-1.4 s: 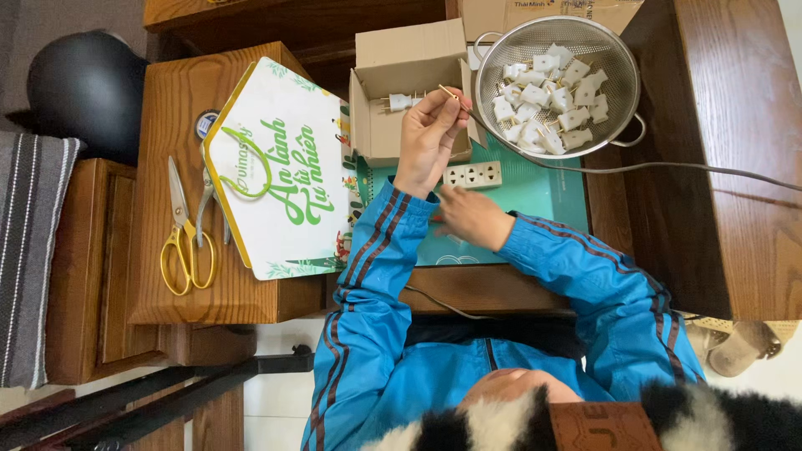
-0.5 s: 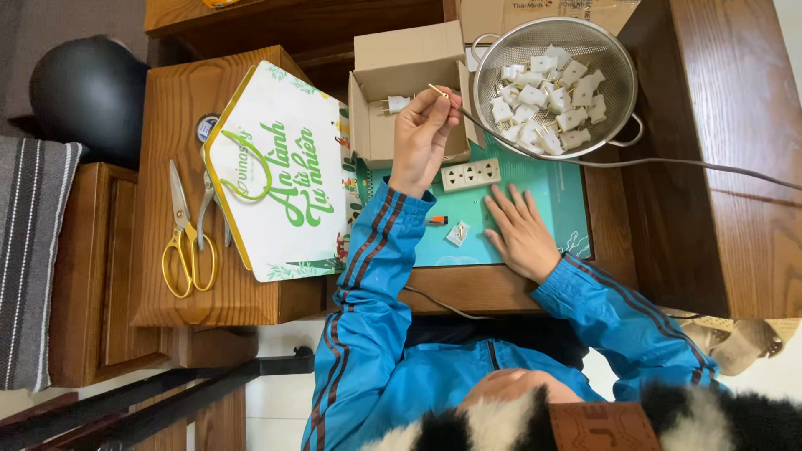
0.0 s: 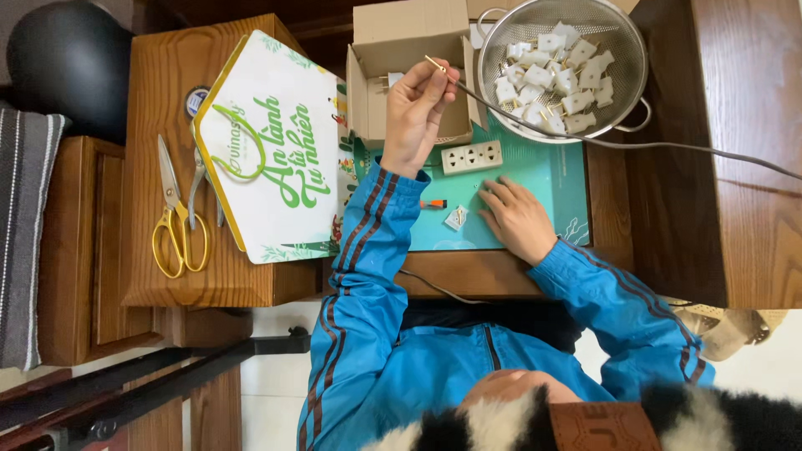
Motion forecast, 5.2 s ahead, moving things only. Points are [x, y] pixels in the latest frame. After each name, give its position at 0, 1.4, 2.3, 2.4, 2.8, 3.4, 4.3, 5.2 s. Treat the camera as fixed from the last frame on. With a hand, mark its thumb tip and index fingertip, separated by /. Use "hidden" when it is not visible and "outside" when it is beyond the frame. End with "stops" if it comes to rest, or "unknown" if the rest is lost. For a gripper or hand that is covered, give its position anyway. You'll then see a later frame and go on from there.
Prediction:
dark power cord with brass plug pin: [454, 81] [442, 77] [466, 103] [468, 105] [481, 104] stops
left hand: [442, 79]/[450, 66] [430, 75]/[436, 62] [455, 94]/[460, 86] [462, 96]/[465, 89] [477, 107]/[480, 99] stops
right hand: [481, 212]/[481, 192] [506, 200]/[511, 187] [514, 103]/[509, 109] [517, 88]/[515, 92] [486, 96]/[488, 91] stops

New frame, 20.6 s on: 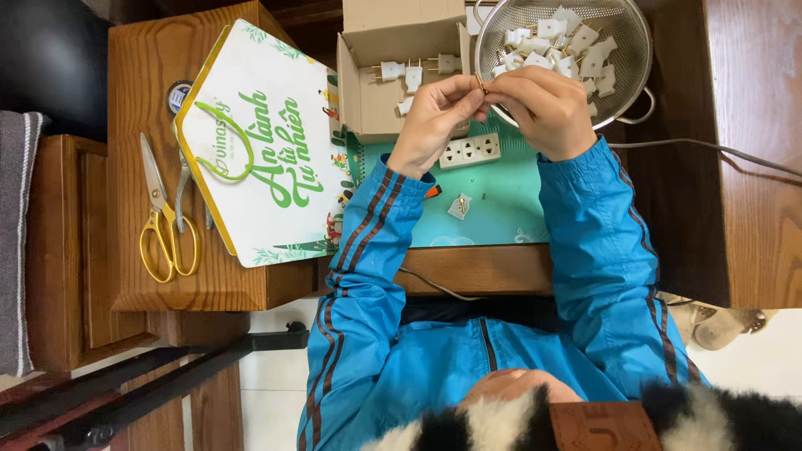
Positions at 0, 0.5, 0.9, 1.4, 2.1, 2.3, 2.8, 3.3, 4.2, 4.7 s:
orange screwdriver: [431, 192] [431, 192] [431, 192] [448, 195] [473, 200] [515, 168] [558, 79] [564, 79] [552, 88] [555, 97]
left hand: [481, 94]/[492, 91] [475, 88]/[483, 81] [469, 82]/[477, 77] [476, 88]/[484, 77] [469, 82]/[479, 73] [471, 84]/[478, 74] [472, 89]/[481, 79] [475, 91]/[482, 81] [478, 90]/[485, 80] [483, 96]/[488, 86]
right hand: [490, 89]/[490, 85] [514, 75]/[516, 62] [451, 231]/[449, 219] [438, 203]/[440, 217] [486, 201]/[490, 195] [538, 164]/[522, 157] [583, 68]/[593, 68] [578, 73]/[595, 69] [561, 93]/[571, 82] [556, 99]/[570, 92]

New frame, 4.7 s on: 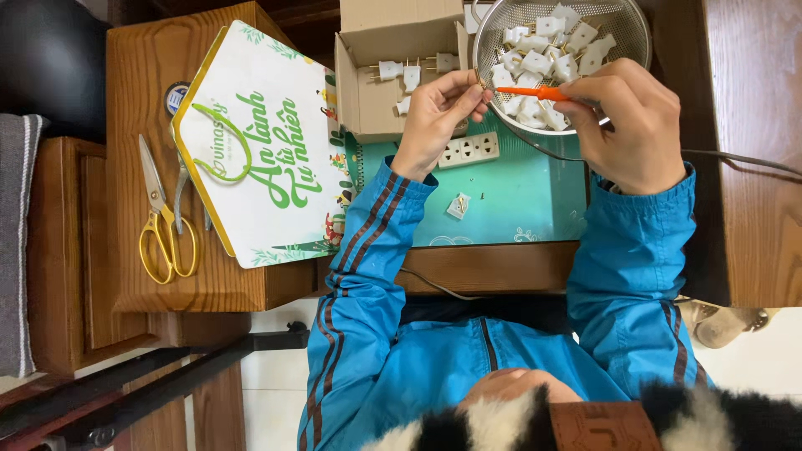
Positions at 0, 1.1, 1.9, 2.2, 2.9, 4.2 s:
orange screwdriver: [554, 94] [554, 92] [551, 96] [548, 95] [553, 89] [494, 87]
left hand: [482, 93]/[487, 83] [474, 91]/[478, 80] [476, 91]/[480, 77] [473, 89]/[475, 72] [477, 85]/[481, 70] [466, 86]/[473, 70]
right hand: [555, 96]/[570, 89] [551, 100]/[567, 81] [547, 103]/[563, 88] [541, 105]/[560, 88] [550, 88]/[563, 84] [488, 92]/[508, 87]

